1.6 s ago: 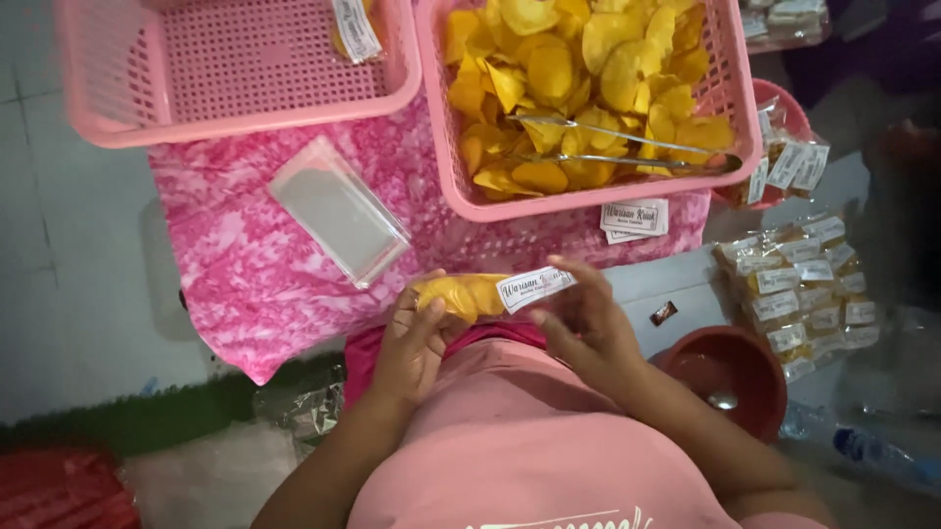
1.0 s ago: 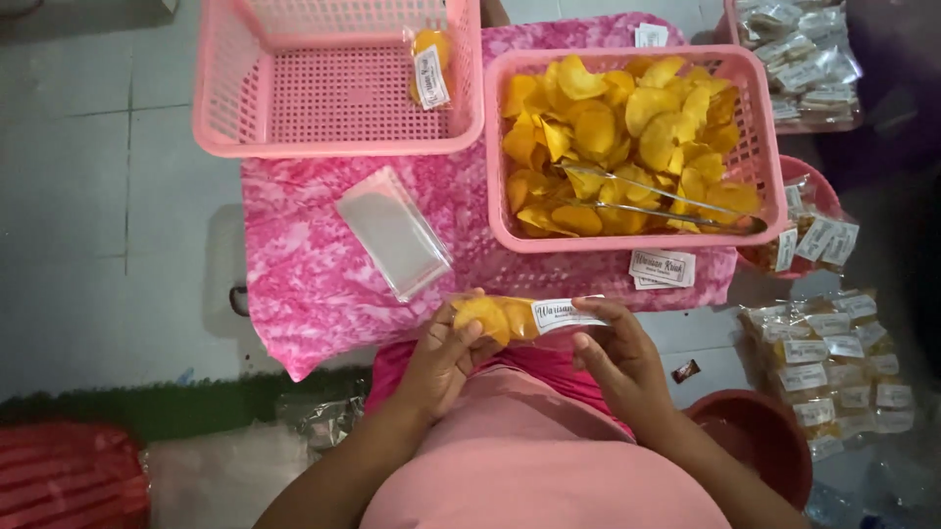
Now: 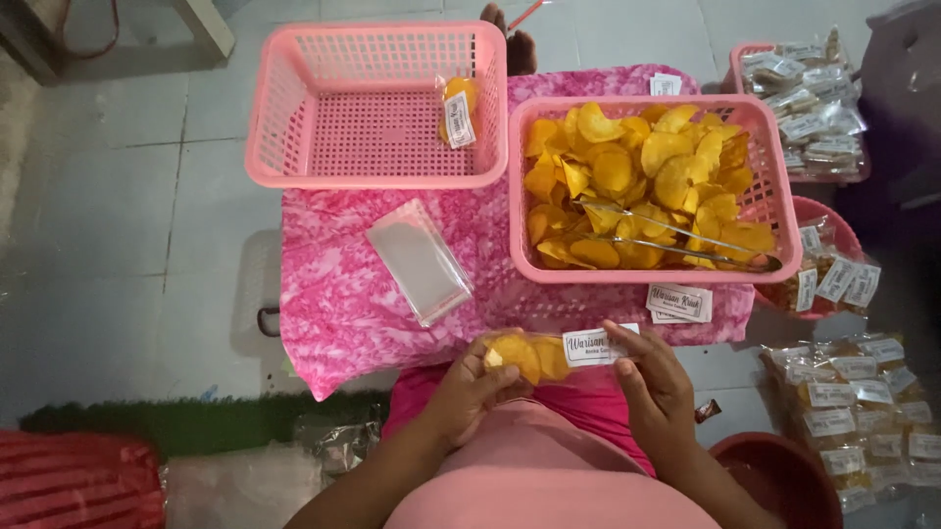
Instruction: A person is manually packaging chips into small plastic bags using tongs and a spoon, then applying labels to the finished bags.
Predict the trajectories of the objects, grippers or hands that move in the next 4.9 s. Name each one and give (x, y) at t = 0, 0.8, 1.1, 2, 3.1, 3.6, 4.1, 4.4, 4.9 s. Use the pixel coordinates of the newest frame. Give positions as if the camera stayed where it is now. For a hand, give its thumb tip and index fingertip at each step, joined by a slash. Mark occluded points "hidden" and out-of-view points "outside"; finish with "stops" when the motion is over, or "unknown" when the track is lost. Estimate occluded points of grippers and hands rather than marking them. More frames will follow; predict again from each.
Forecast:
right hand: (616, 364)/(608, 327) (614, 360)/(605, 332) (613, 361)/(607, 328) (584, 376)/(612, 315) (569, 383)/(627, 310) (568, 389)/(596, 317) (565, 388)/(618, 307) (576, 379)/(631, 306) (585, 376)/(644, 317)

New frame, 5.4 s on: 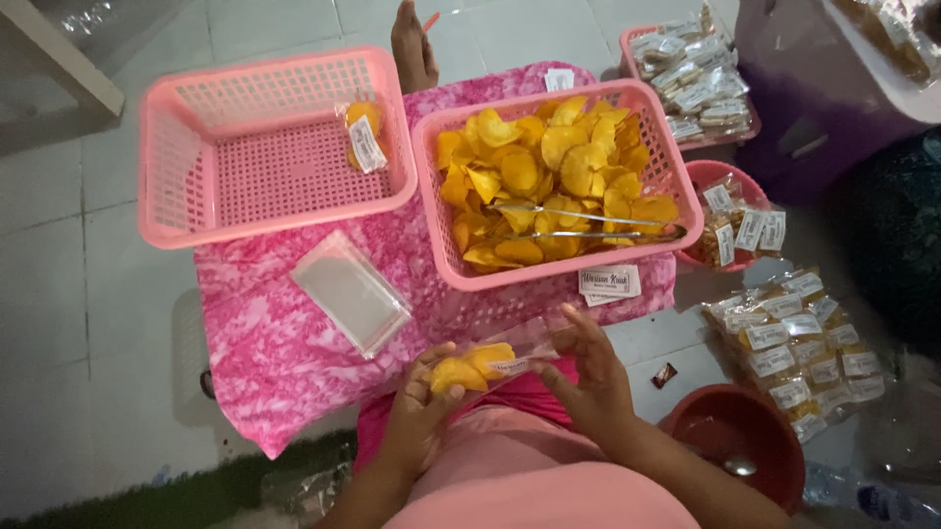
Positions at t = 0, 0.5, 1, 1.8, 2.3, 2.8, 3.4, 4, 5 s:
clear bag of chips with white label: (493, 363) (475, 318) (471, 318) (473, 325) (473, 334) (436, 340) (434, 319) (438, 312) (445, 323)
left hand: (459, 394)/(451, 348) (444, 365)/(416, 309) (442, 363)/(419, 315) (432, 370)/(415, 315) (434, 374)/(417, 318) (406, 347)/(370, 307) (413, 335)/(417, 316) (415, 334)/(418, 309) (431, 356)/(424, 321)
right hand: (535, 372)/(564, 311) (550, 330)/(575, 280) (562, 299)/(558, 274) (565, 288)/(561, 261) (555, 295)/(553, 276) (502, 363)/(507, 338) (482, 349)/(484, 332) (485, 341)/(490, 322) (486, 348)/(480, 325)

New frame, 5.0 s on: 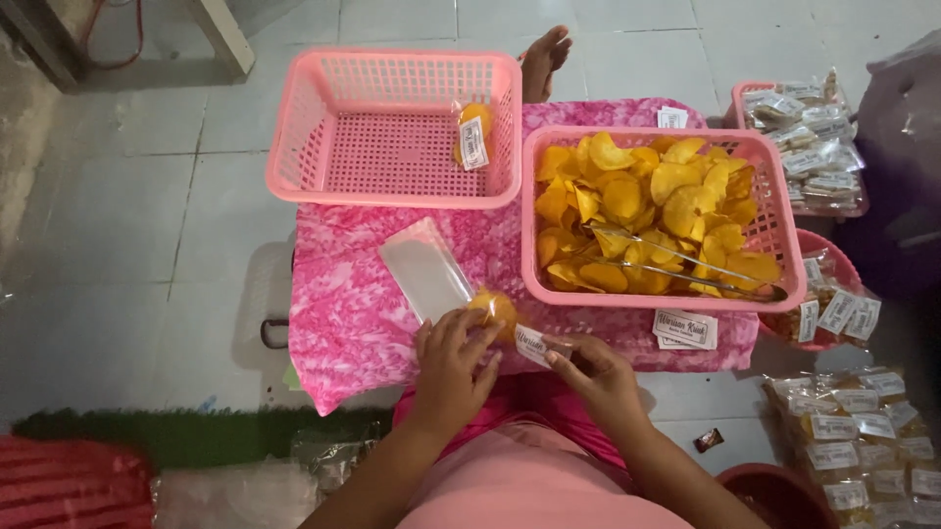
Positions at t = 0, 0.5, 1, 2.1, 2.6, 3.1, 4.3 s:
clear bag of chips with white label: (518, 329) (537, 371) (537, 376) (539, 375) (537, 374) (541, 375) (546, 376)
left hand: (498, 357)/(501, 322) (484, 385)/(476, 331) (501, 390)/(501, 356) (507, 392)/(501, 344) (505, 391)/(500, 348) (502, 386)/(498, 346) (506, 382)/(505, 341)
right hand: (552, 363)/(549, 341) (595, 390)/(594, 378) (592, 405)/(590, 381) (604, 397)/(592, 381) (605, 392)/(597, 371) (593, 393)/(597, 381) (574, 423)/(555, 384)

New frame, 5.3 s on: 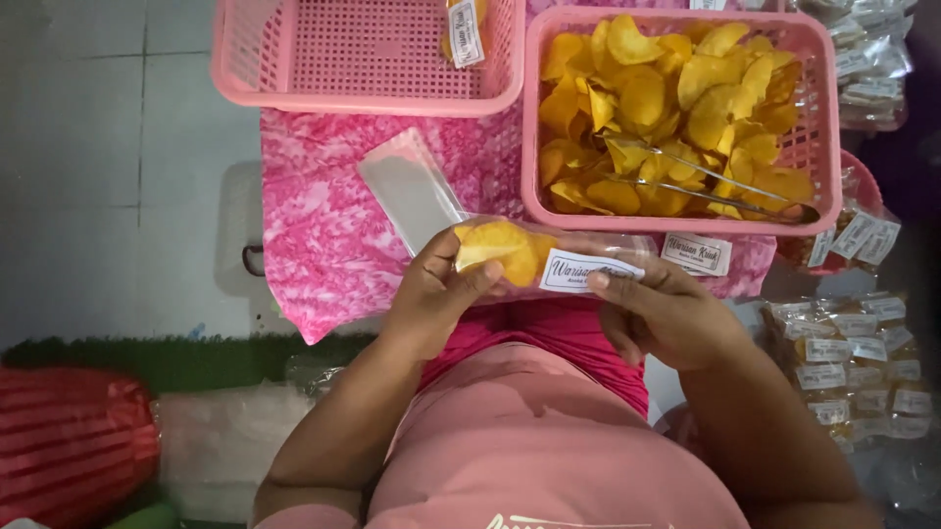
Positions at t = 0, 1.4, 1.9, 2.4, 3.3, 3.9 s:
clear bag of chips with white label: (547, 259) (541, 257) (542, 260) (540, 261) (492, 290) (504, 247)
left hand: (493, 269)/(488, 228) (500, 268)/(493, 236) (496, 266)/(497, 235) (501, 273)/(494, 232) (469, 314)/(445, 265) (492, 393)/(512, 369)
right hand: (596, 274)/(562, 255) (582, 275)/(607, 289) (585, 292)/(599, 314) (582, 291)/(576, 278) (539, 309)/(540, 294) (567, 255)/(554, 244)

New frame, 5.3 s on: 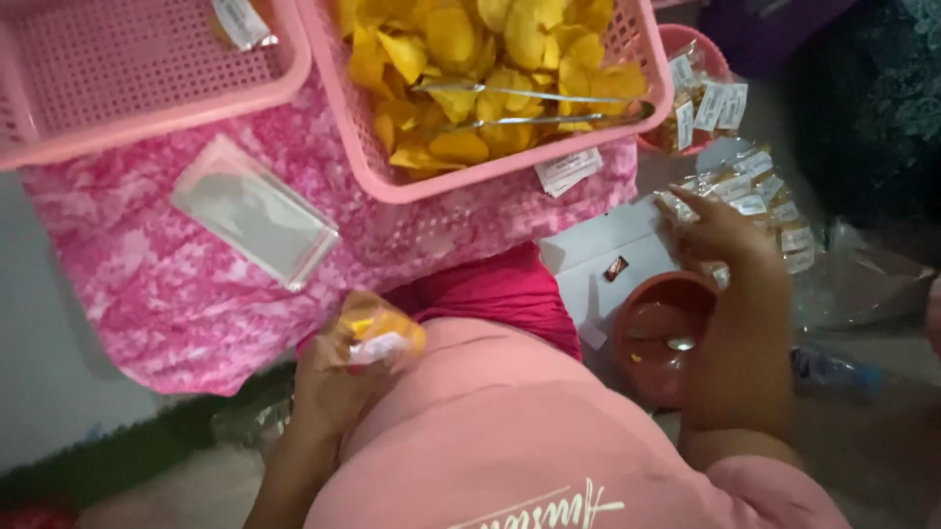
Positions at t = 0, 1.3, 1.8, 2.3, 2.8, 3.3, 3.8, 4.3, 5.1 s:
clear bag of chips with white label: (379, 331) (354, 311) (357, 302) (370, 316) (376, 316) (378, 323) (379, 331) (379, 336) (378, 339)
left hand: (406, 347)/(384, 316) (381, 348)/(355, 309) (374, 332)/(347, 315) (380, 356)/(351, 320) (385, 373)/(367, 310) (399, 373)/(382, 310) (402, 372)/(385, 314) (406, 374)/(390, 325) (398, 365)/(377, 316)
right hand: (674, 230)/(667, 196) (624, 184)/(612, 171) (577, 324)/(543, 289) (387, 308)/(383, 275) (401, 333)/(389, 313) (396, 332)/(383, 310) (391, 348)/(382, 330) (422, 340)/(423, 305) (405, 330)/(409, 312)

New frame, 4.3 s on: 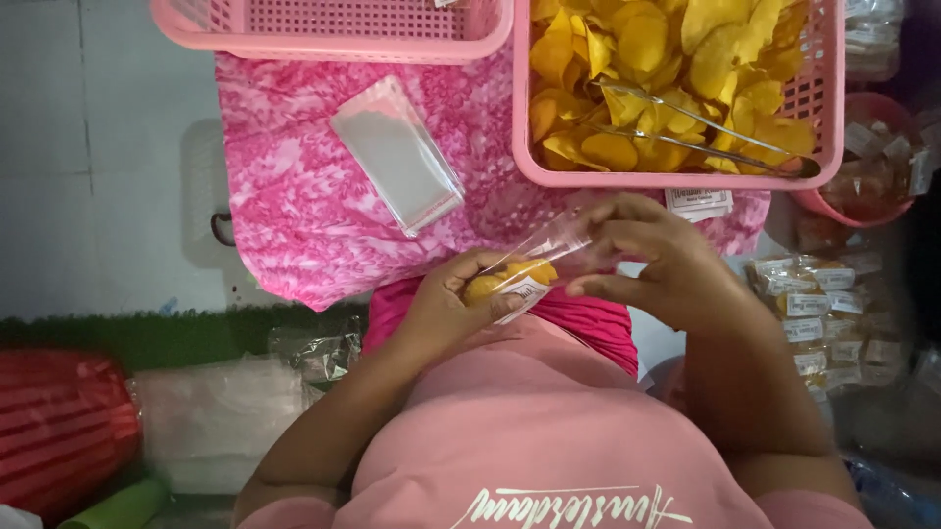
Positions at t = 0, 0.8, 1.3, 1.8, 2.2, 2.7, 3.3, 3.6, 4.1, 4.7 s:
clear bag of chips with white label: (522, 275) (523, 277) (525, 281) (524, 281) (526, 279) (524, 285) (520, 279) (531, 269) (534, 263) (515, 215)
left hand: (533, 319)/(526, 271) (527, 308)/(517, 260) (517, 269)/(523, 254) (497, 257)/(504, 250) (521, 278)/(510, 242) (494, 257)/(513, 249) (501, 267)/(483, 224) (507, 279)/(467, 216) (509, 279)/(516, 258) (474, 198)/(475, 199)
right hand: (567, 289)/(581, 257) (562, 272)/(571, 258) (551, 278)/(549, 263) (545, 267)/(572, 175) (541, 264)/(552, 201) (545, 268)/(553, 225) (539, 276)/(545, 270) (555, 270)/(558, 266) (560, 271)/(562, 263) (642, 63)/(627, 2)

